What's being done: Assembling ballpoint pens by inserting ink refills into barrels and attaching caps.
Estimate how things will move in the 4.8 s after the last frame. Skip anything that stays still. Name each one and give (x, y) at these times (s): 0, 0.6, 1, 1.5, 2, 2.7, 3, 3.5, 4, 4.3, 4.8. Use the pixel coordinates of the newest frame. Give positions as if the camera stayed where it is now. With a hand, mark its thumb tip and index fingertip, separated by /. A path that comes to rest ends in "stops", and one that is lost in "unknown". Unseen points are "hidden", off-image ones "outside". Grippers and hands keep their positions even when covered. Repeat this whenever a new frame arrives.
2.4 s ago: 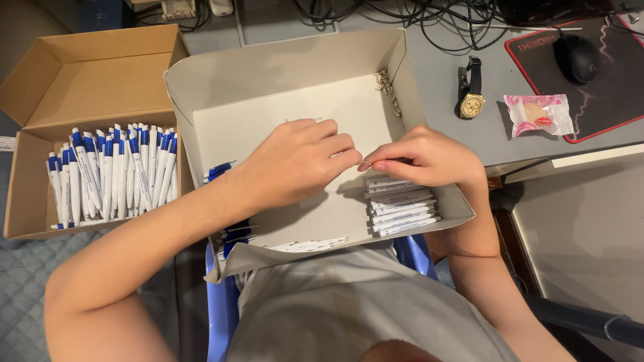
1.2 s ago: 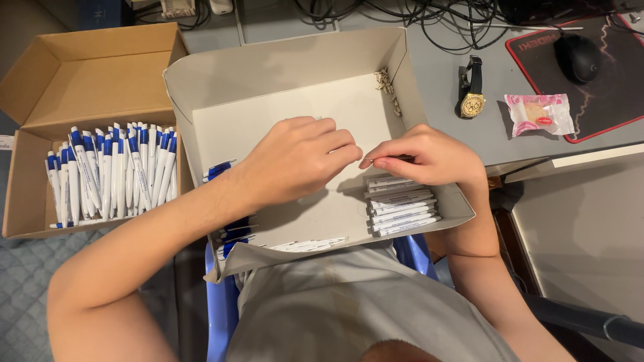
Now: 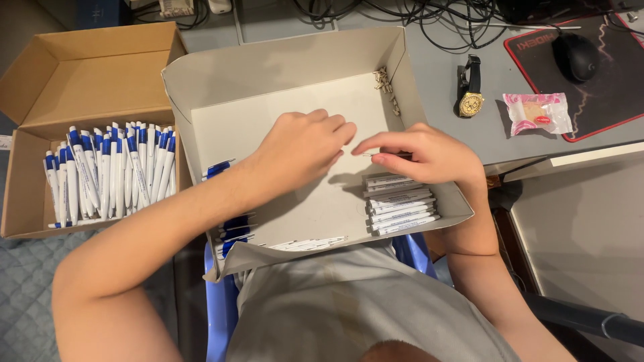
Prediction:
thin white ink refill: (385, 154) (390, 155) (388, 158) (389, 158) (388, 158) (390, 147) (388, 148) (388, 148) (384, 142) (385, 139) (395, 145)
white pen barrel: hidden hidden hidden hidden hidden hidden hidden hidden (377, 162) (367, 157) (333, 173)
left hand: (337, 149)/(340, 143) (338, 184)/(358, 177) (336, 189)/(359, 183) (349, 187)/(366, 182) (357, 181)/(359, 182) (365, 170)/(372, 171) (368, 171)/(372, 173) (365, 171)/(363, 174) (361, 164)/(358, 161) (353, 153)/(351, 148) (323, 169)/(329, 163)
right hand: (379, 154)/(358, 155) (381, 159)/(376, 156) (376, 161)/(374, 162) (377, 163)/(372, 164) (376, 161)/(369, 162) (378, 147)/(363, 146) (376, 147)/(361, 149) (378, 149)/(364, 151) (387, 139)/(364, 137) (389, 137)/(365, 135) (385, 145)/(370, 150)

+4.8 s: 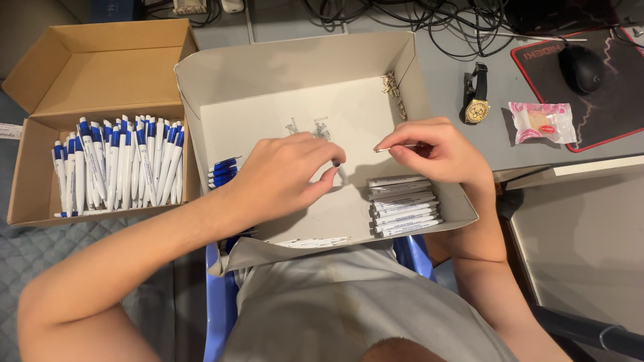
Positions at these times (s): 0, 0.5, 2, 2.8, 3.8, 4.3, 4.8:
white pen barrel: (340, 172) (332, 185) (323, 180) hidden (331, 183) stops
left hand: (331, 169)/(336, 162) (333, 179)/(335, 177) (320, 181)/(316, 187) (323, 184)/(307, 190) (334, 182)/(322, 186) stops
right hand: (392, 146)/(377, 151) (396, 146)/(379, 149) (336, 181)/(351, 182) (324, 180)/(327, 182) (380, 81)/(382, 80) (407, 68)/(402, 81) (401, 69)/(398, 83)

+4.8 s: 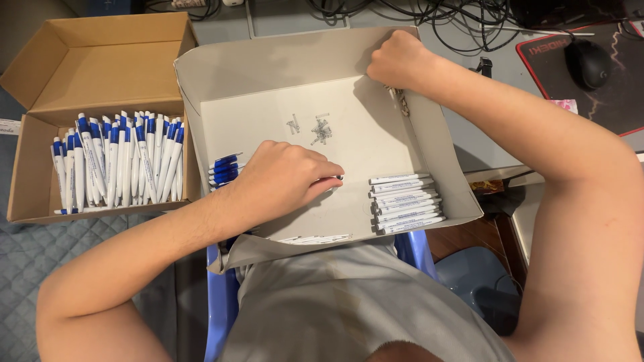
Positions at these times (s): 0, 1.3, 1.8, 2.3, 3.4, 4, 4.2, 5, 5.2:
white pen barrel: (334, 179) (334, 179) (335, 180) (335, 181) (337, 182) (338, 188) (339, 189) stops
small metal pen ring: hidden (339, 172) (335, 173) hidden hidden hidden hidden (347, 189) (347, 188)
left hand: (337, 179)/(325, 184) (329, 178)/(334, 177) (326, 178)/(329, 179) (323, 177)/(332, 179) (237, 140)/(239, 133) (224, 157)/(224, 152) (223, 151)/(223, 155) stops
right hand: (405, 63)/(402, 77) (349, 166)/(342, 172) (347, 172)/(342, 177) (341, 173)/(344, 174) (346, 176)/(340, 174) (346, 184)/(339, 186) (346, 185)/(338, 188) stops

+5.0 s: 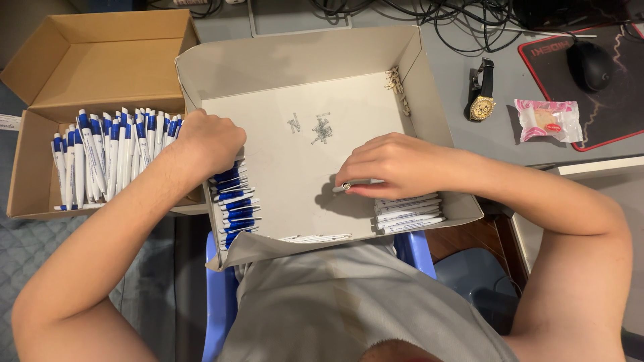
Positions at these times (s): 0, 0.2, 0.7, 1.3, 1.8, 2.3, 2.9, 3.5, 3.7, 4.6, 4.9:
white pen barrel: (344, 187) (344, 186) (347, 184) (365, 160) (363, 159) (361, 162) (359, 166) (363, 169) (357, 172) (344, 178) (344, 178)
small metal pen ring: (347, 186) (347, 185) (347, 183) (341, 154) (341, 157) (336, 160) (334, 165) (331, 174) (315, 177) hidden hidden
blue pen cap with clicker: hidden hidden hidden (274, 129) (314, 158) (320, 162) (324, 166) (321, 175) (302, 179) (290, 186) (291, 186)
left hand: (224, 147)/(223, 153) (224, 147)/(223, 153) (225, 151)/(224, 155) (274, 137)/(273, 125) (317, 169)/(318, 152) (324, 172)/(325, 158) (329, 175)/(333, 160) (329, 181)/(334, 168) (316, 188)/(319, 171) (298, 187)/(304, 183) (299, 186)/(305, 182)
right hand: (348, 188)/(343, 187) (347, 187)/(342, 187) (347, 186)/(342, 185) (357, 161)/(340, 158) (356, 163)/(337, 147) (351, 168)/(333, 151) (347, 171)/(335, 153) (346, 185)/(329, 154) (361, 187)/(341, 156) (377, 175)/(374, 172) (373, 175)/(377, 174)

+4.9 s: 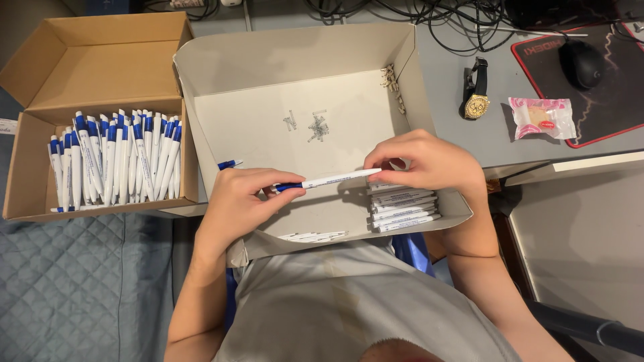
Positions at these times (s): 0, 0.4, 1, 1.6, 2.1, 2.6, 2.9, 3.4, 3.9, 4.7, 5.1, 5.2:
right hand: (370, 175)/(373, 174) (368, 173)/(359, 179) (368, 177)/(362, 184) (374, 168)/(366, 177) (374, 172)/(367, 181) (371, 169)/(386, 189) (373, 168)/(371, 179) (372, 169)/(365, 171) (371, 166)/(379, 182) (370, 171)/(376, 181) (368, 168)/(386, 187) (368, 167)/(386, 187)

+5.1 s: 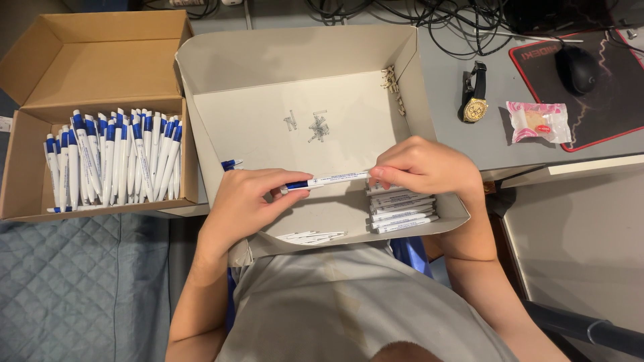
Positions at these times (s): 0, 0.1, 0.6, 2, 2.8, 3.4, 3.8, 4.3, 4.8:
right hand: (369, 170)/(387, 188) (369, 169)/(386, 188) (371, 174)/(365, 177) (370, 176)/(386, 188) (370, 177)/(357, 180) (370, 178)/(359, 182) (370, 174)/(385, 191) (371, 176)/(364, 182) (369, 175)/(381, 191)

